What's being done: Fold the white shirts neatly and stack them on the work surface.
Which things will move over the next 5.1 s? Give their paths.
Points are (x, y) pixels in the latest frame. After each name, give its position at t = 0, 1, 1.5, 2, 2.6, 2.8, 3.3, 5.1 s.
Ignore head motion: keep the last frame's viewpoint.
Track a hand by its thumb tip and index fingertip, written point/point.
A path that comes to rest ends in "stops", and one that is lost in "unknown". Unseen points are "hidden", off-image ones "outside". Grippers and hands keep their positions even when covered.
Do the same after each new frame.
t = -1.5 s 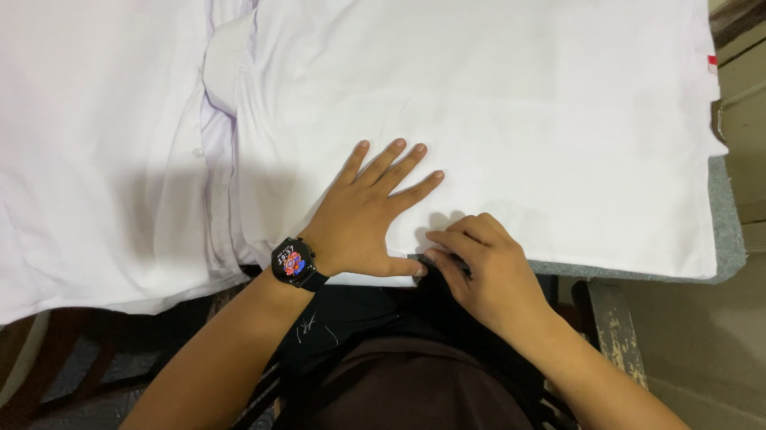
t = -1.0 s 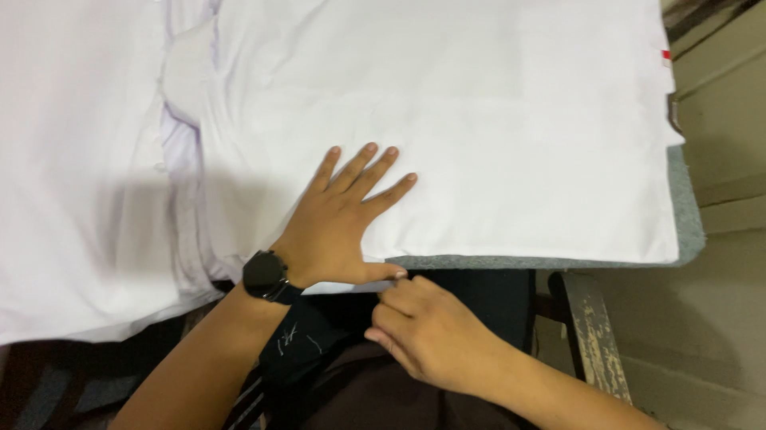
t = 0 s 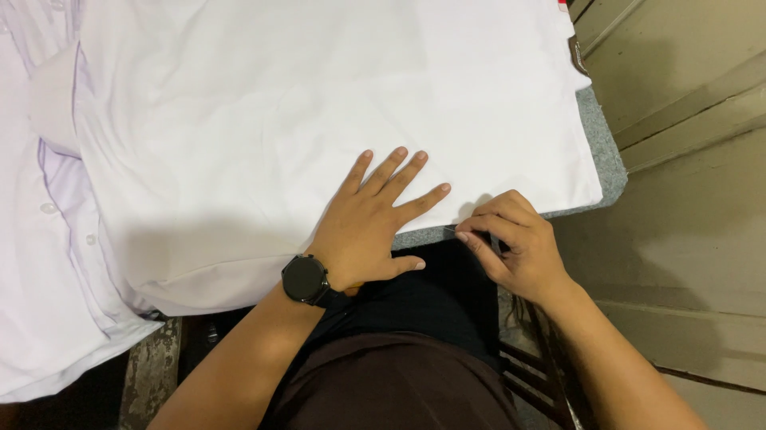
white short-sleeved shirt with pocket badge: (323, 98) (323, 98) (323, 98) (323, 98) (323, 98) (323, 98) (323, 98) (351, 68)
left hand: (425, 265)/(449, 186) (349, 290)/(349, 213) (154, 209)/(160, 183) (222, 172)/(173, 115) outside outside (244, 117)/(220, 42) (89, 87)/(80, 125)
right hand: (457, 234)/(458, 228) (480, 233)/(503, 174) (517, 198)/(543, 130) (358, 107)/(391, 63) outside outside (436, 88)/(443, 20) (566, 81)/(574, 93)

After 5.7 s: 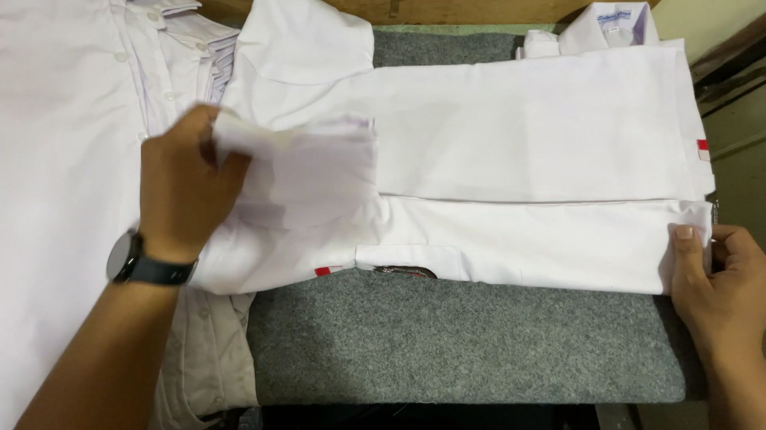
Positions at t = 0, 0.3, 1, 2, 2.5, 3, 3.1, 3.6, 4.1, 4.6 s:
left hand: (253, 158)/(236, 131) (424, 250)/(430, 195) (485, 314)/(503, 250) (341, 268)/(328, 205) (218, 254)/(196, 274) (213, 255)/(209, 293) (204, 253)/(196, 291) (217, 270)/(188, 296) (403, 281)/(415, 222) (411, 285)/(442, 249)
right hand: (684, 227)/(692, 244) (656, 240)/(687, 208) (502, 288)/(513, 274) (652, 296)/(670, 268) (712, 254)/(715, 267) (702, 249)/(696, 279) (704, 252)/(698, 274) (707, 267)/(705, 287) (640, 230)/(662, 225) (705, 239)/(697, 268)

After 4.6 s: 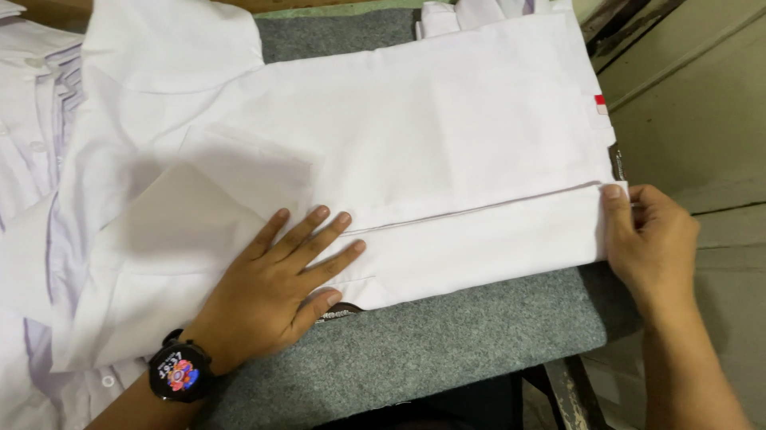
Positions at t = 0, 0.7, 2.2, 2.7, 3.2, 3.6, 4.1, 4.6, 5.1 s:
white short-sleeved shirt with pocket badge: (353, 173) (353, 175) (357, 180) (323, 199) (308, 209) (322, 202) (332, 204) (344, 193) (344, 193)
left hand: (339, 292)/(364, 249) (334, 253)/(326, 210) (353, 352)/(349, 258) (87, 343)/(82, 353) (66, 365)/(96, 353) (88, 313)/(48, 310) (245, 320)/(201, 268) (290, 303)/(289, 245) (295, 306)/(288, 245)
right hand: (612, 189)/(609, 217) (596, 198)/(617, 209) (553, 250)/(616, 181) (298, 360)/(246, 292) (277, 362)/(225, 295) (276, 362)/(222, 301) (276, 368)/(225, 305) (298, 331)/(287, 260) (354, 328)/(356, 238)

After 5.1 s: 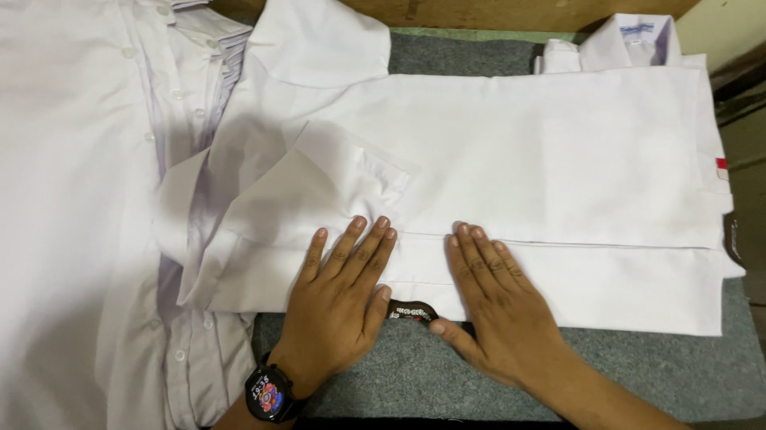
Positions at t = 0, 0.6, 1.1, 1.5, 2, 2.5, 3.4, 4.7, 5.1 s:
left hand: (389, 289)/(394, 231) (391, 295)/(389, 232) (457, 334)/(460, 262) (376, 275)/(347, 216) (400, 281)/(334, 207) (388, 291)/(315, 195) (266, 198)/(224, 173) (246, 305)/(279, 253) (243, 288)/(272, 244)
right hand: (431, 324)/(453, 240) (625, 311)/(679, 252) (572, 305)/(619, 243) (414, 205)/(425, 161) (341, 124)/(373, 125) (337, 127)/(369, 127) (352, 256)/(339, 212) (640, 341)/(629, 279) (683, 322)/(653, 283)

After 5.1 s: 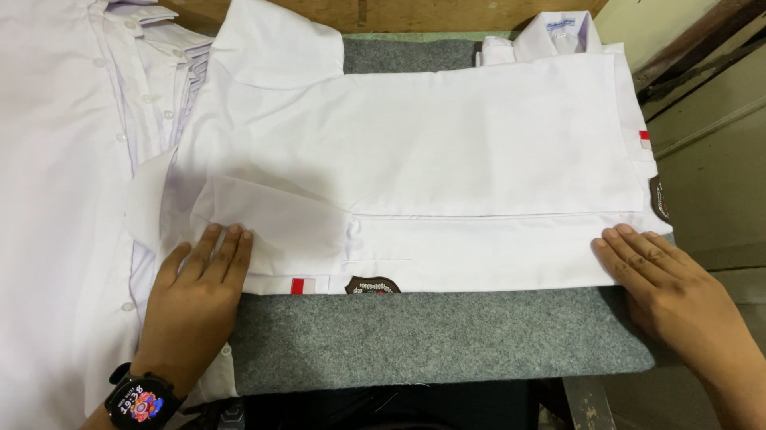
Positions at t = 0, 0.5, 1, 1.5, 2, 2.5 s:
white short-sleeved shirt with pocket badge: (407, 182) (411, 241) (418, 237) stops
left hand: (220, 279)/(246, 235) (214, 365)/(251, 307) (276, 292)/(247, 226) (263, 247)/(226, 192) (291, 183)/(272, 126) (326, 162)/(318, 109)
right hand: (631, 278)/(599, 245) (682, 359)/(632, 308) (541, 311)/(557, 243) (543, 287)/(558, 219) (481, 169)/(513, 124) (479, 168)/(517, 123)

